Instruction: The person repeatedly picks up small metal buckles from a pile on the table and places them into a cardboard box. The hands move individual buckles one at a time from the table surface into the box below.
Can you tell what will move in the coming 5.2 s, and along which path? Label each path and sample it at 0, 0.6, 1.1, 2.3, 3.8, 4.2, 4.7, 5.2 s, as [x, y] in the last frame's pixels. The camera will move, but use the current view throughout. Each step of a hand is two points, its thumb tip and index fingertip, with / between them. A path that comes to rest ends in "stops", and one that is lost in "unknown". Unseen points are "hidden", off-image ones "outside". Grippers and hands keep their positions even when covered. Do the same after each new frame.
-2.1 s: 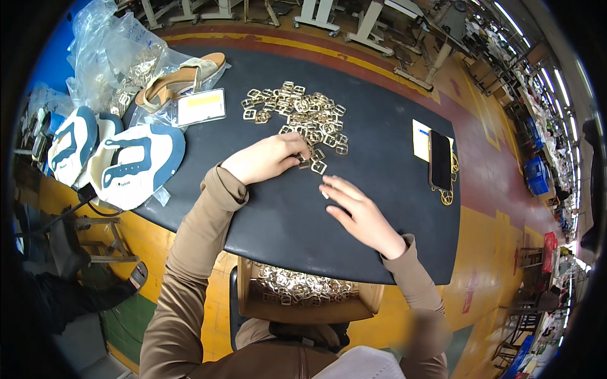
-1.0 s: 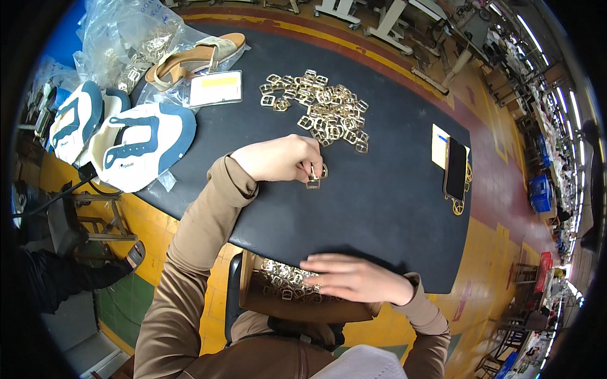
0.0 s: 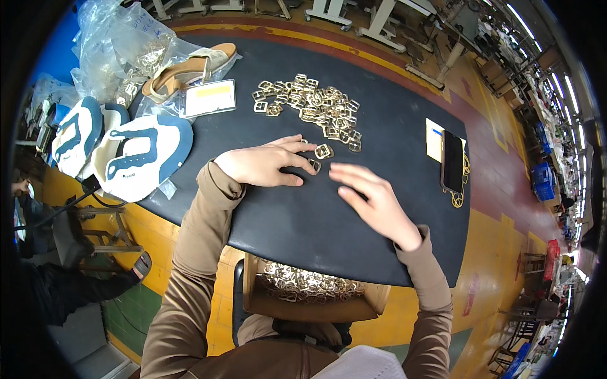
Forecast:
gold metal buckle: [323, 152] [308, 167] [318, 184] hidden hidden hidden hidden hidden
gold metal buckle: [303, 143] [297, 148] [307, 185] hidden hidden hidden hidden hidden
gold metal buckle: hidden hidden hidden hidden hidden [311, 134] [328, 160] [320, 175]
gold metal buckle: hidden hidden hidden hidden hidden [308, 116] [321, 151] [305, 162]
left hand: [297, 186]/[311, 173] [289, 154]/[302, 141] [297, 166]/[309, 158] [312, 154]/[323, 142] [308, 178]/[323, 171] [305, 139]/[318, 113] [304, 177]/[328, 167] [300, 143]/[313, 118]
right hand: [340, 195]/[331, 175] [335, 215]/[321, 198] [327, 211]/[317, 186] [358, 192]/[350, 174] [310, 301]/[295, 289] [313, 211]/[305, 187] [340, 245]/[323, 226] [331, 188]/[317, 170]

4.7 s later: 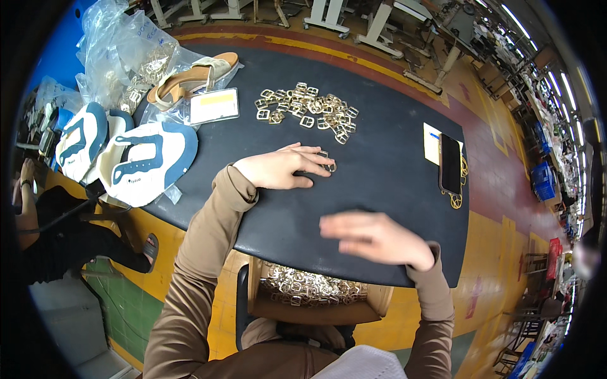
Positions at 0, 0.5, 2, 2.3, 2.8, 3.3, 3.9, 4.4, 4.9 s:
gold metal buckle: [329, 166] [322, 180] hidden hidden hidden hidden hidden hidden hidden
gold metal buckle: [322, 157] [307, 167] hidden hidden hidden hidden hidden hidden hidden
pile of gold metal buckles: [314, 107] [314, 107] [314, 107] [314, 107] [314, 107] [322, 108] [318, 117] [335, 172] [332, 178]
left hand: [306, 183]/[329, 172] [302, 149]/[314, 125] [295, 159]/[309, 118] [286, 167]/[288, 127] [307, 142]/[306, 89] [310, 110]/[305, 89] [312, 98]/[309, 83] [349, 209]/[356, 167] [335, 220]/[347, 185]
right hand: [342, 247]/[325, 229] [332, 192]/[319, 176] [320, 189]/[311, 162] [332, 227]/[315, 214] [323, 204]/[318, 177] [329, 302]/[312, 289] [311, 106]/[311, 90] [345, 209]/[348, 177] [381, 246]/[381, 218]

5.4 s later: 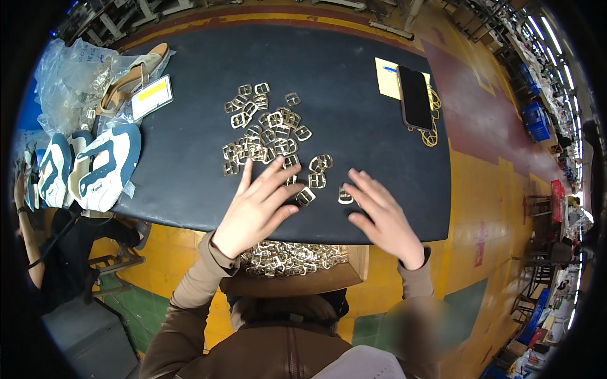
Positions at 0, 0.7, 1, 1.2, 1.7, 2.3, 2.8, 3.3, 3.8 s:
gold metal buckle: [304, 196] [286, 183] [288, 186] [290, 188] [290, 194] hidden hidden hidden hidden
gold metal buckle: hidden hidden hidden hidden hidden hidden [253, 178] [255, 178] [240, 177]
left hand: [292, 210]/[299, 190] [273, 187]/[279, 174] [277, 191]/[284, 176] [279, 194]/[286, 179] [282, 199]/[287, 184] [261, 186]/[260, 157] [258, 200]/[259, 193] [245, 185]/[246, 169] [236, 186]/[243, 165]
right hand: [350, 215]/[347, 189] [306, 226]/[297, 208] [306, 252]/[291, 242] [305, 272]/[283, 261] [304, 267]/[288, 250] [291, 280]/[271, 261] [281, 203]/[270, 178] [275, 262]/[256, 245] [262, 205]/[249, 182]

